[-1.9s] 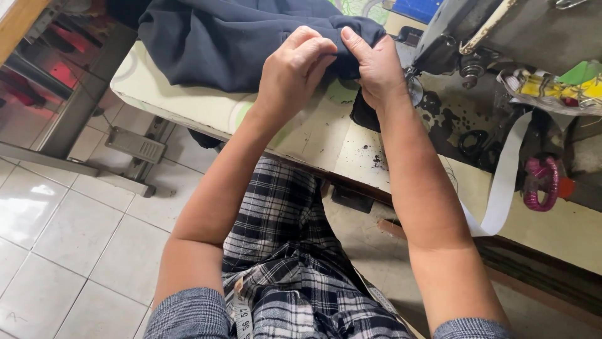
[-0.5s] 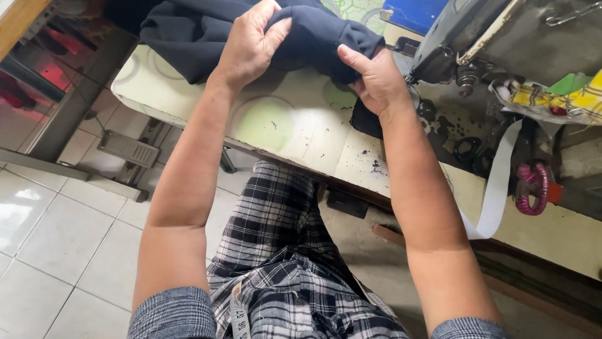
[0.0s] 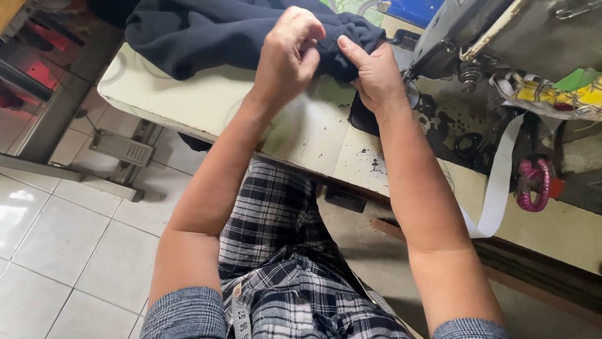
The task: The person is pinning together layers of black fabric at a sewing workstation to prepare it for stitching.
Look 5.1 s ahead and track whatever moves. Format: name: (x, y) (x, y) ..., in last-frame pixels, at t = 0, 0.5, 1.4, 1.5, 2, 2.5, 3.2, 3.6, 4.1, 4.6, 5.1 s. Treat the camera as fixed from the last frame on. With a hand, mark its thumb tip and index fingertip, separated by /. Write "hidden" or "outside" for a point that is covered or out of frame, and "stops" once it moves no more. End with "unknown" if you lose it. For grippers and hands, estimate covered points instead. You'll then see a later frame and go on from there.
black fabric garment: (235, 33) (230, 36) (233, 39) (232, 39) (232, 44) (240, 44) (237, 45) (233, 44) stops
left hand: (306, 46)/(321, 40) (326, 43)/(326, 44) (319, 53)/(326, 56) (313, 54)/(320, 54) (317, 64)/(320, 70) (310, 252)/(326, 234) (324, 53)/(325, 49) (327, 52)/(322, 53) (328, 49)/(322, 55) (332, 52)/(325, 53) (322, 42)/(320, 53)
right hand: (337, 38)/(336, 30) (336, 39)/(334, 36) (337, 37)/(336, 28) (335, 39)/(336, 22) (330, 41)/(331, 27) (348, 28)/(346, 25) (345, 31)/(348, 22) (345, 30)/(344, 25) (345, 33)/(342, 26) stops

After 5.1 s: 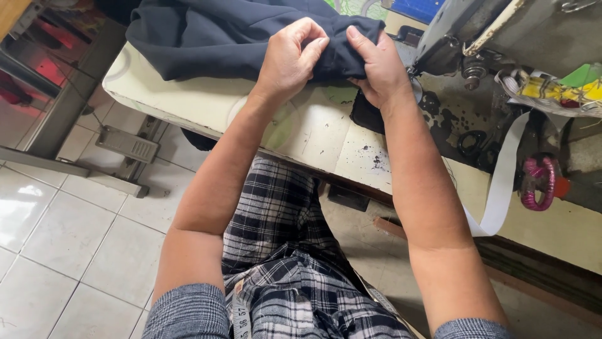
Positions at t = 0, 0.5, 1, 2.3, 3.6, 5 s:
left hand: (325, 39)/(322, 50) (326, 22)/(326, 16) (327, 37)/(328, 41) (329, 42)/(324, 49) (316, 37)/(316, 45) (313, 43)/(315, 49)
right hand: (350, 28)/(347, 27) (340, 40)/(338, 35) (343, 33)/(340, 31) (342, 34)/(339, 30) (340, 34)/(335, 33) (333, 40)/(329, 34)

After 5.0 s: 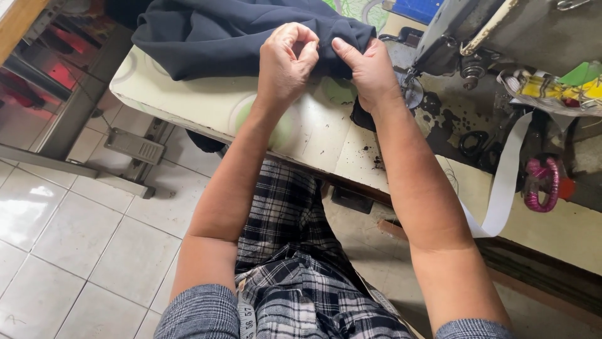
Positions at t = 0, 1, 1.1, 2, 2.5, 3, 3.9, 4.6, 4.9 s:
black fabric garment: (235, 38) (239, 38) (238, 39) (239, 39) (248, 38) (247, 37) (232, 23) (242, 52) (237, 55)
left hand: (312, 46)/(314, 51) (314, 48)/(314, 49) (314, 49)/(313, 51) (314, 47)/(314, 49) (309, 106)/(322, 107) (263, 295)/(253, 284) outside outside outside
right hand: (332, 42)/(329, 36) (331, 39)/(331, 31) (332, 39)/(331, 30) (331, 39)/(331, 27) (340, 32)/(336, 25) (354, 20)/(351, 11) (354, 16)/(389, 18) (365, 25)/(359, 25) (336, 34)/(347, 17)

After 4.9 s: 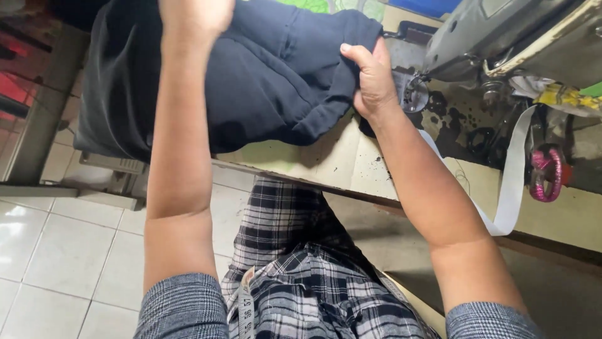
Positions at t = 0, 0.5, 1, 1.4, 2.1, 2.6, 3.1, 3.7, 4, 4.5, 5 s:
black fabric garment: (235, 80) (213, 71) (219, 73) (219, 72) (212, 70) (214, 71) (214, 69) (215, 67) (216, 68) stops
left hand: (288, 18)/(291, 21) (324, 40)/(327, 42) (328, 44)/(329, 46) (324, 48)/(325, 48) (328, 42)/(326, 37) (328, 37)/(329, 40) (319, 48)/(323, 43) (326, 37)/(324, 45) (327, 42)/(325, 47) (325, 45)/(323, 50) (322, 43)/(321, 48)

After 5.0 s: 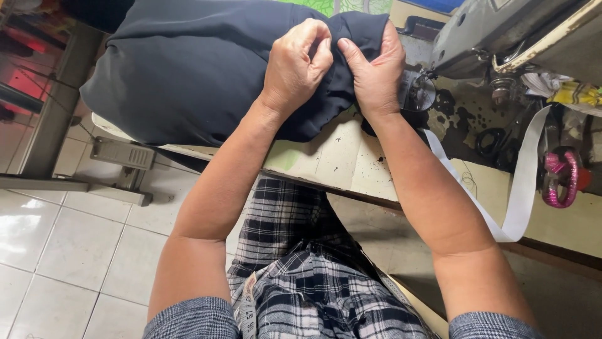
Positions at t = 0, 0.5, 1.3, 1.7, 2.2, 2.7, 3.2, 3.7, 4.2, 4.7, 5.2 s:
left hand: (324, 42)/(323, 47) (321, 32)/(322, 39) (329, 37)/(332, 41) (331, 44)/(332, 45) (321, 48)/(324, 50) (343, 84)/(340, 86) (323, 40)/(317, 16) (323, 36)/(328, 35) (317, 35)/(324, 35) (328, 42)/(332, 42) (328, 39)/(330, 45)
right hand: (341, 38)/(356, 25) (344, 39)/(359, 18) (347, 38)/(357, 25) (345, 39)/(358, 27) (341, 42)/(357, 24) (352, 38)/(364, 21) (336, 55)/(350, 24) (340, 40)/(340, 40) (348, 36)/(344, 37) (347, 35)/(345, 40) (349, 34)/(347, 42)

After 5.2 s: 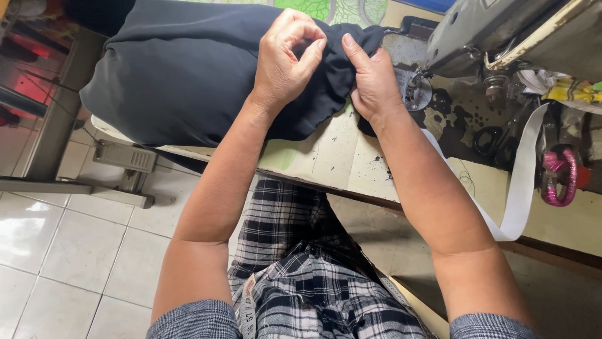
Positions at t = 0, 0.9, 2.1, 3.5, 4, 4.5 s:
left hand: (321, 39)/(323, 45) (317, 45)/(318, 46) (318, 21)/(313, 24) (322, 44)/(323, 49) (315, 50)/(320, 53) (328, 61)/(313, 56)
right hand: (343, 34)/(341, 43) (337, 40)/(337, 44) (320, 60)/(319, 42) (334, 40)/(334, 36) (343, 33)/(338, 30) (338, 38)/(334, 35)

